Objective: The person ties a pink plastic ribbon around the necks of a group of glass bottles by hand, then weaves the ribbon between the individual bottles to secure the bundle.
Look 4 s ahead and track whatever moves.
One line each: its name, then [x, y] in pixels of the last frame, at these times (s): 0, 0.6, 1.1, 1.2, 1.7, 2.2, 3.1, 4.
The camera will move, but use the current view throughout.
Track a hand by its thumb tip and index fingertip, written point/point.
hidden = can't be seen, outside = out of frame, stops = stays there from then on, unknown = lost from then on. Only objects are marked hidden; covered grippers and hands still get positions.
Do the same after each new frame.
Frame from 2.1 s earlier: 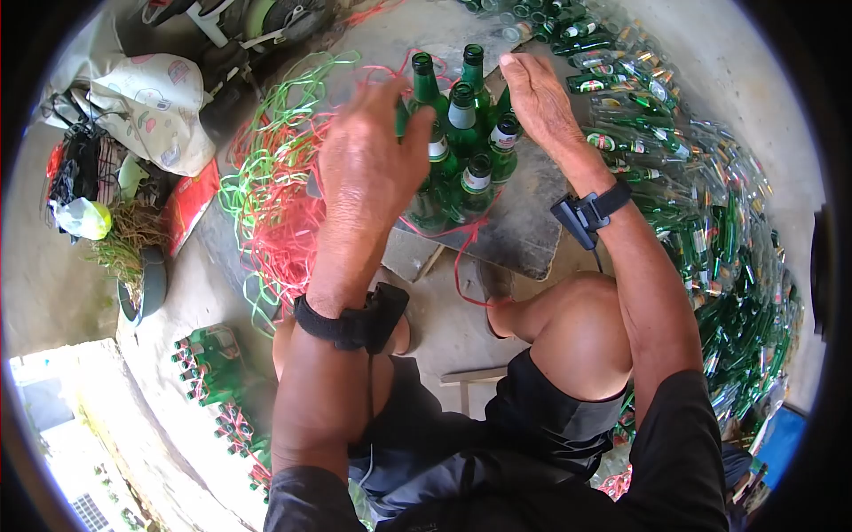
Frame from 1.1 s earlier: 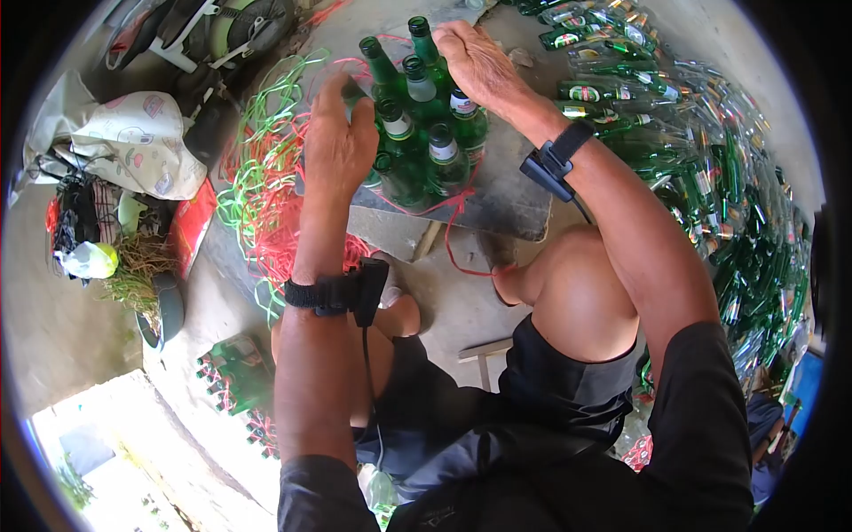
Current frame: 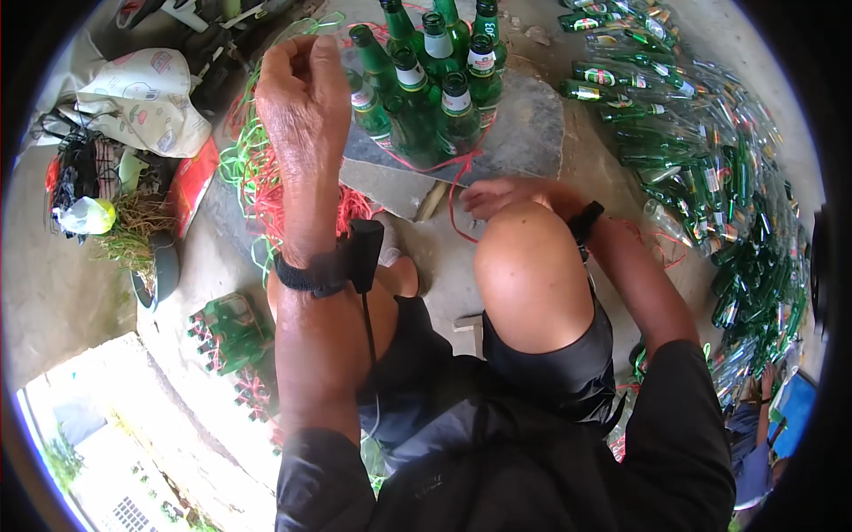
pink plastic ribbon: [465, 165] [466, 167] [480, 151] [479, 148] [486, 131] [485, 108] [455, 86] [473, 72]
left hand: [328, 36]/[320, 44] [349, 42]/[341, 42] [420, 86]/[413, 78] [423, 93]/[421, 83] [457, 139]/[438, 104] [485, 121]/[437, 78] [469, 107]/[445, 86] [468, 106]/[442, 83]
right hand: [481, 211]/[464, 205] [483, 193]/[486, 207] [506, 145]/[512, 160] [506, 139]/[511, 154] [504, 106]/[519, 117] [485, 101]/[508, 105] [437, 65]/[464, 62] [465, 62]/[488, 62]

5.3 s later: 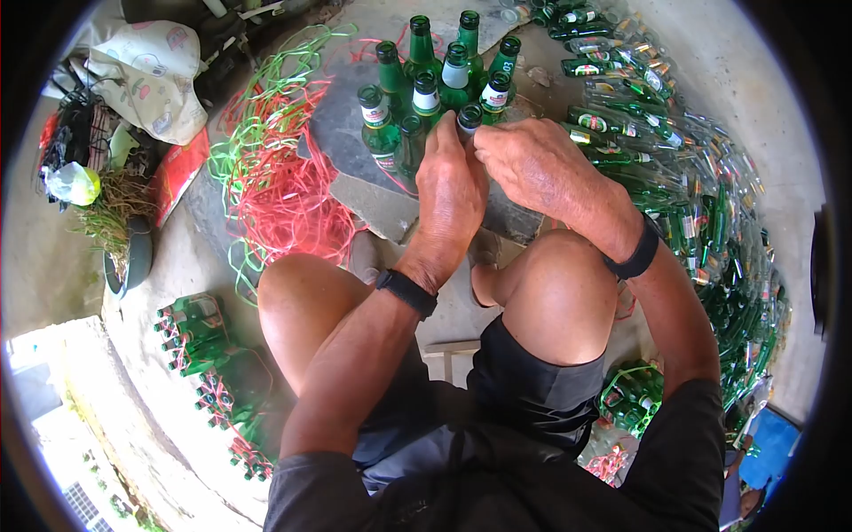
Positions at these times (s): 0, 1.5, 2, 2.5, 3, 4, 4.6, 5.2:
pink plastic ribbon: [473, 144] [519, 116] [527, 124] [526, 101] [391, 29] [389, 139] [397, 143] [397, 144]
left hand: [468, 150]/[451, 114] [455, 138]/[470, 149] [446, 137]/[465, 144] [446, 136]/[466, 152] [428, 141]/[453, 145] [410, 146]/[435, 150] stops
right hand: [490, 155]/[502, 155] [607, 129]/[615, 138] [636, 126]/[645, 139] [653, 118]/[652, 135] outside/[525, 15] [428, 7]/[435, 7] [429, 11]/[442, 13] [457, 12]/[459, 19]

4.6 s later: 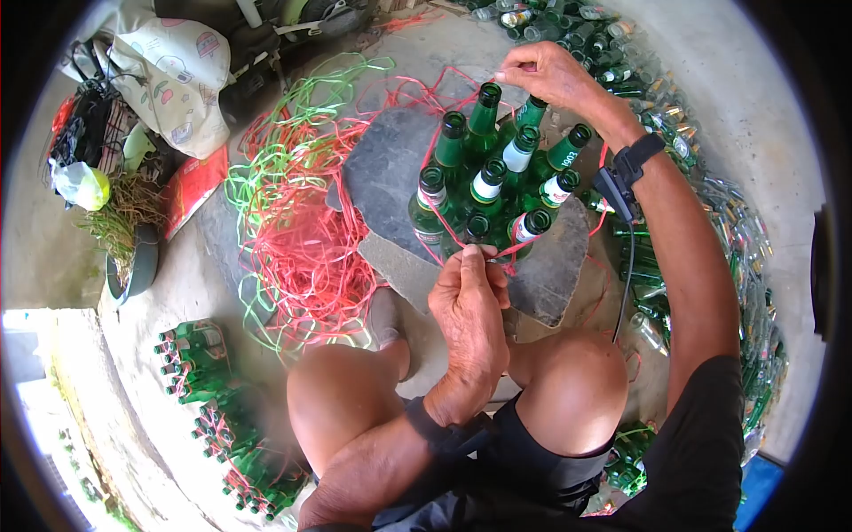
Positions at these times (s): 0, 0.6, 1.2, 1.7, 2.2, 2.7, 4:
pink plastic ribbon: [449, 229] [448, 229] [454, 230] [466, 237] [482, 233] stops
left hand: [472, 246]/[496, 255] [472, 246]/[496, 255] [474, 244]/[499, 252] [487, 243]/[508, 246] [530, 250]/[511, 222] [536, 236]/[518, 215] [532, 237]/[520, 216]
right hand: [494, 74]/[505, 77] [523, 79]/[522, 87] [550, 105]/[542, 109] [582, 153]/[578, 149] [569, 155]/[579, 159] [573, 152]/[584, 161] [586, 179]/[589, 183]

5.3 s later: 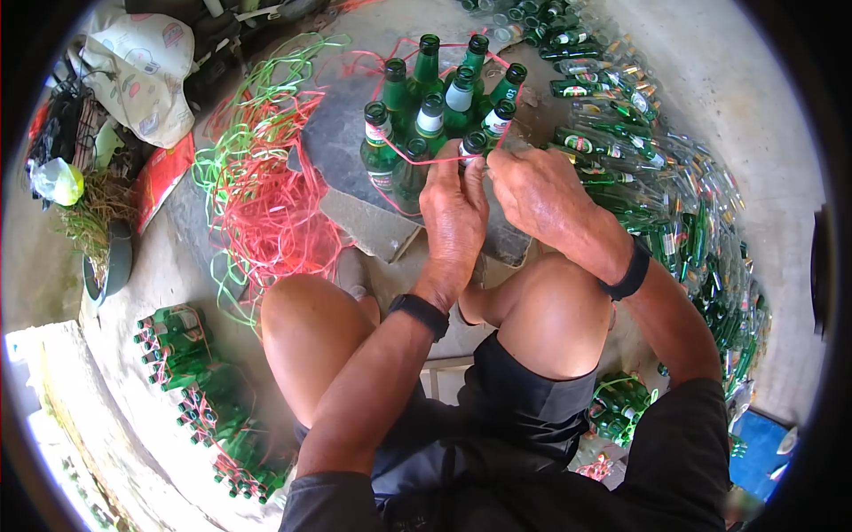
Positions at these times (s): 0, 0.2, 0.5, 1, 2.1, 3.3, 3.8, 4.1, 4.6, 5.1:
pink plastic ribbon: [446, 160] [440, 161] [426, 162] [436, 161] [442, 159] [444, 158] [451, 157] [449, 160] [448, 159] [435, 160]
left hand: [475, 159]/[463, 140] [472, 170]/[460, 142] [473, 176]/[469, 161] [476, 160]/[460, 141] [477, 160]/[463, 140] [477, 157]/[464, 139] [470, 168]/[463, 155] [476, 172]/[488, 192] [459, 179]/[461, 191] [441, 170]/[436, 181]
right hand: [504, 176]/[507, 175] [482, 186]/[488, 187] [461, 166]/[476, 165] [455, 129]/[472, 130] [500, 130]/[512, 137] [500, 170]/[506, 173] [504, 207]/[508, 209] [491, 228]/[497, 227] [508, 269]/[515, 261] [462, 137]/[456, 138]

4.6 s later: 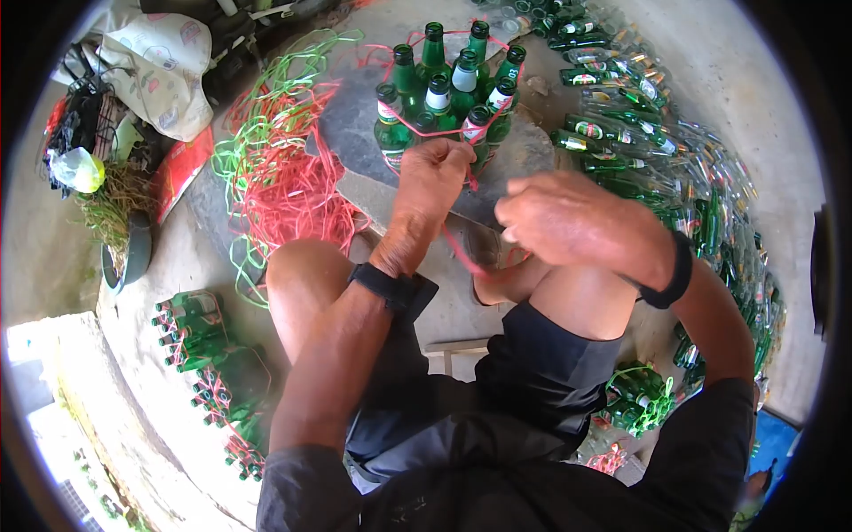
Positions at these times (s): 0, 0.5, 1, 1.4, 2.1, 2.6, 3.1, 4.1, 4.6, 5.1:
left hand: [466, 151]/[469, 163] [449, 142]/[445, 153] [443, 138]/[439, 155] [440, 138]/[446, 163] [449, 131]/[470, 155] [451, 130]/[476, 152] [453, 131]/[478, 149] [453, 131]/[479, 149] [449, 134]/[476, 156] [453, 153]/[469, 161]
right hand: [513, 230]/[520, 223] [466, 111]/[461, 113] [463, 129]/[464, 137] [456, 123]/[444, 128] [447, 108]/[438, 105] [464, 76]/[446, 71] [473, 86]/[442, 60] [442, 95]/[426, 76] [448, 98]/[432, 82] [446, 94]/[426, 78]

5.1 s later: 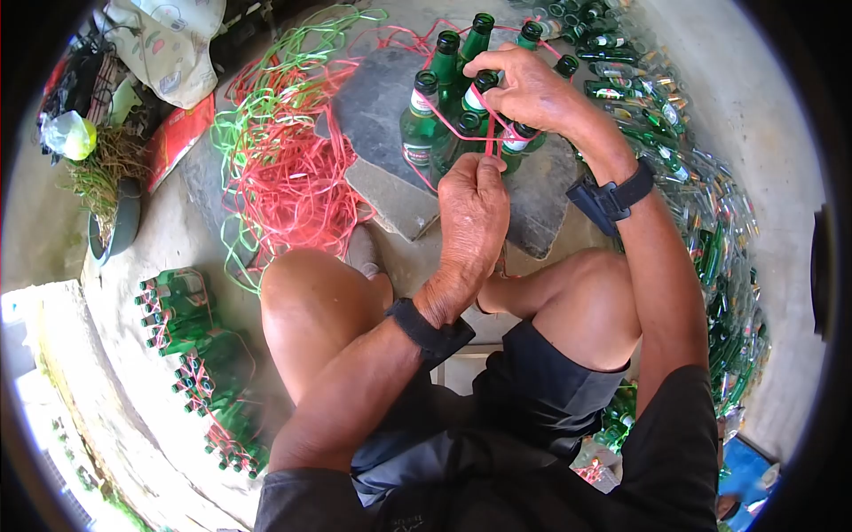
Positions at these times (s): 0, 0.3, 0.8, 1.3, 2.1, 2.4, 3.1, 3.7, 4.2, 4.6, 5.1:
left hand: [492, 162]/[505, 172] [495, 165]/[504, 172] [486, 160]/[497, 176] [489, 154]/[500, 173] [490, 147]/[505, 166] [485, 151]/[499, 166] [481, 154]/[489, 161] [480, 155]/[483, 163] [484, 145]/[476, 151] [483, 109]/[477, 112] [466, 92]/[458, 92]
right hand: [489, 94]/[468, 72] [502, 108]/[477, 67] [512, 136]/[479, 68] [512, 139]/[482, 69] [513, 139]/[480, 69] [510, 138]/[479, 70] [512, 130]/[478, 69] [510, 129]/[476, 71] [503, 134]/[479, 75] [501, 127]/[477, 73] [509, 126]/[483, 82]

